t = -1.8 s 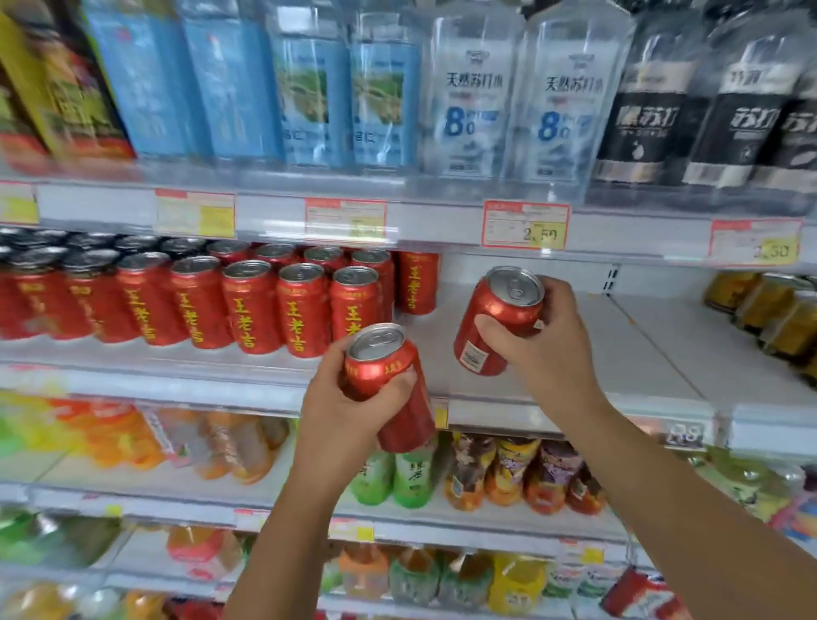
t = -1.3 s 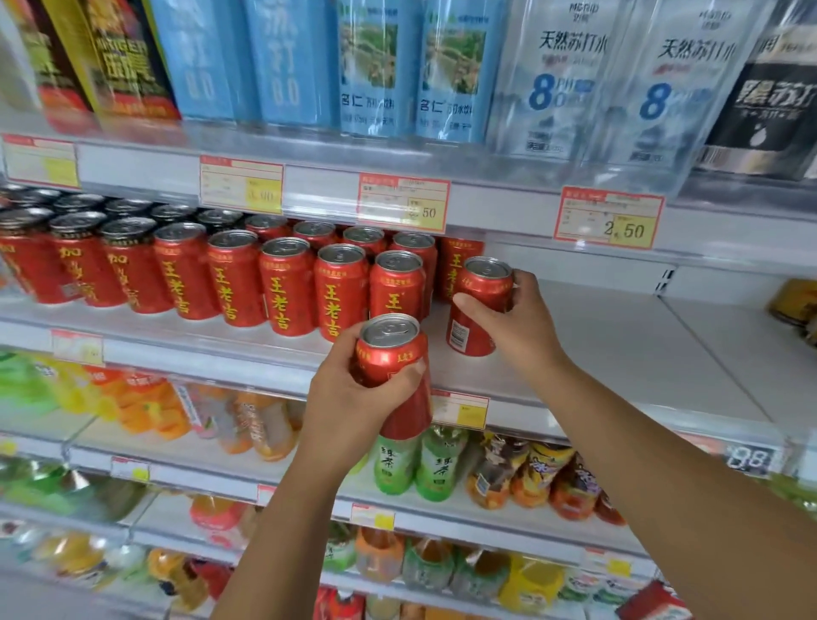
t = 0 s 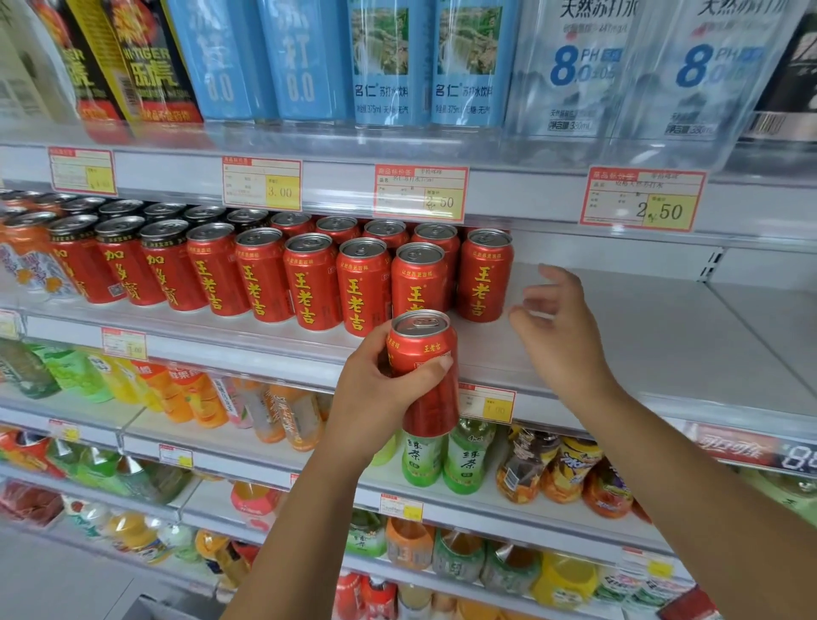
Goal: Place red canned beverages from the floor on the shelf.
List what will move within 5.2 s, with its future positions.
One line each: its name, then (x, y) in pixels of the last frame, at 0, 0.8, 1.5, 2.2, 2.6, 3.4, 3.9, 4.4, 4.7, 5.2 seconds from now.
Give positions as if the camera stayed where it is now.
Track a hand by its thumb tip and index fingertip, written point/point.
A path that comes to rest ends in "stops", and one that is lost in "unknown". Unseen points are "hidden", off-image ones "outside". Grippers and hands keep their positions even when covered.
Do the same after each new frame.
red Wanglaoji can: (424, 373) (505, 310) (484, 310) (477, 301) (482, 289) stops
left hand: (447, 362)/(428, 323) (440, 383)/(408, 352) (442, 380)/(411, 356) (441, 382)/(411, 357) (570, 466)/(564, 443) outside outside outside outside outside
right hand: (506, 304)/(536, 264) (483, 339)/(510, 286) (474, 337)/(496, 290) (463, 327)/(493, 287) (692, 421)/(699, 400) outside outside outside outside outside

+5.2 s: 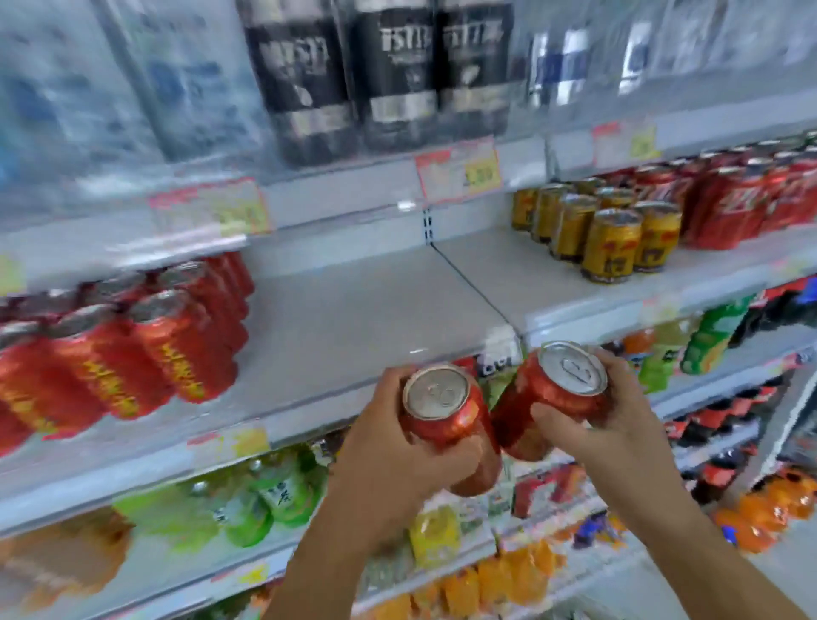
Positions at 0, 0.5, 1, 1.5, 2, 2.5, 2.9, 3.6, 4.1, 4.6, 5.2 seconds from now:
red Wanglaoji can: (549, 400) (325, 304) (310, 305) (279, 262) (273, 256) stops
red Wanglaoji can: (449, 426) (165, 413) (171, 406) (180, 412) (181, 411) (237, 363) (295, 298) (267, 278) (257, 278) stops
left hand: (481, 454)/(446, 377) (196, 394)/(155, 360) (196, 376)/(169, 356) (180, 386)/(181, 359) (180, 386)/(182, 362) (261, 354)/(223, 309) (247, 408)/(223, 391) (254, 412)/(232, 404) (252, 410)/(234, 397) (500, 547)/(505, 544) outside
right hand: (524, 418)/(561, 363) (294, 310)/(321, 259) (285, 333)/(317, 275) (265, 284)/(295, 247) (260, 274)/(296, 241) (240, 431)/(232, 339) (278, 334)/(302, 281) (260, 306)/(284, 262) (281, 293)/(296, 260) (569, 480)/(563, 467) outside

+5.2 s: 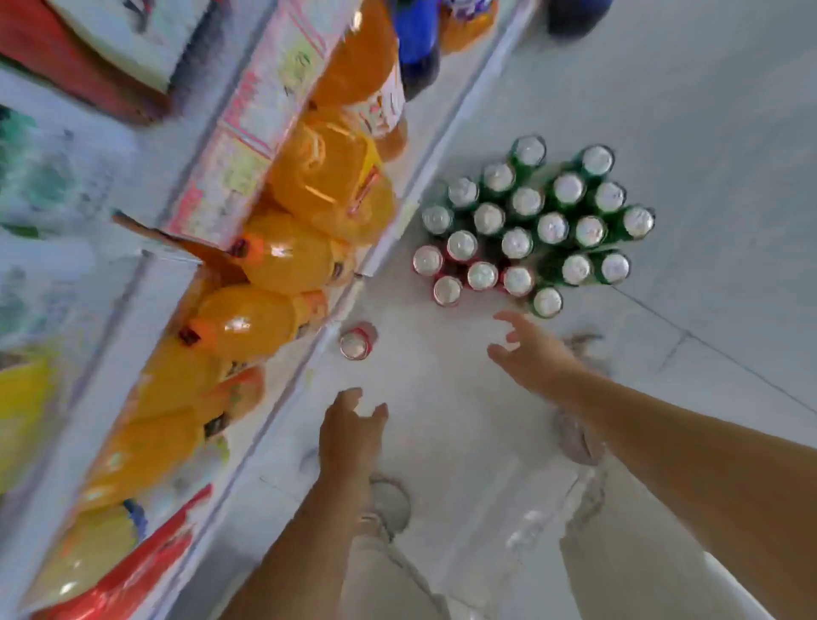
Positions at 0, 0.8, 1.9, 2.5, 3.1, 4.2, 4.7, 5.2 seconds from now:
left hand: (381, 403)/(361, 390) (388, 351)/(355, 340) unknown
right hand: (487, 342)/(493, 313) (428, 315)/(453, 293) unknown

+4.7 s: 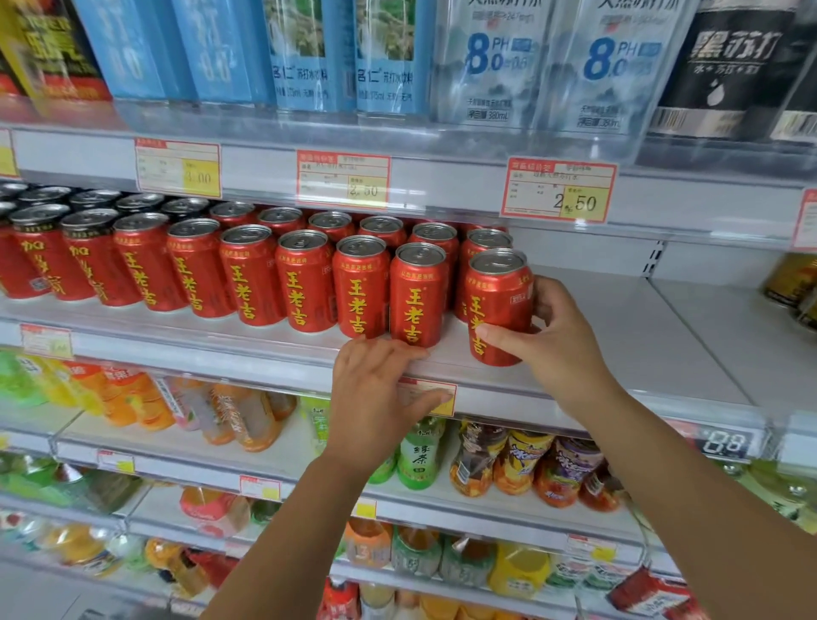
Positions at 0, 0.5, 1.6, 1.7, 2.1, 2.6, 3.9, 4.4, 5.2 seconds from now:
red Wanglaoji can: (499, 307) (476, 310) (472, 292) stops
red Wanglaoji can: outside outside outside outside outside outside outside (754, 391) (585, 305)
red Wanglaoji can: outside outside outside outside outside outside outside (588, 401) (501, 371)
left hand: (450, 392)/(422, 355) (450, 390)/(423, 357) (646, 563)/(640, 533) outside outside outside outside (638, 418)/(596, 352) (537, 359)/(501, 320)
right hand: (476, 330)/(511, 279) (472, 334)/(502, 287) (740, 514)/(748, 492) (791, 616)/(796, 590) outside outside outside (717, 396)/(771, 348) (568, 340)/(594, 282)

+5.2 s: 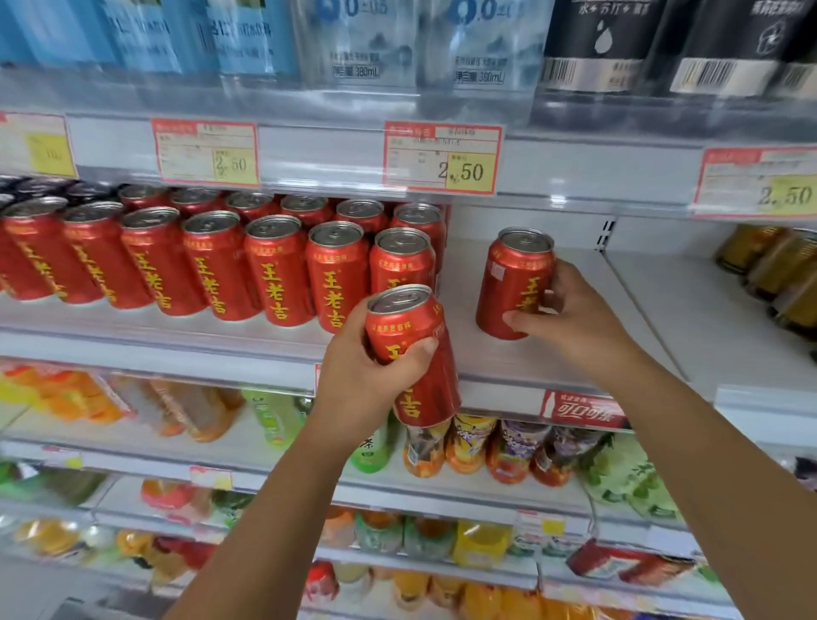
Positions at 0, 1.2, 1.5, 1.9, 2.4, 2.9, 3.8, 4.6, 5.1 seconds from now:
red Wanglaoji can: (514, 283) (474, 220) stops
red Wanglaoji can: (412, 355) (419, 355) (423, 350) (501, 313) (482, 251) (471, 239) hidden hidden hidden
left hand: (443, 343)/(414, 302) (443, 341)/(422, 304) (456, 335)/(428, 299) (527, 323)/(487, 268) (452, 383)/(434, 355) (453, 382)/(433, 355) outside outside outside
right hand: (499, 319)/(530, 257) (462, 231)/(494, 207) (496, 302)/(481, 272) (482, 358)/(508, 286) (459, 275)/(494, 235) (447, 258)/(485, 234) outside outside outside

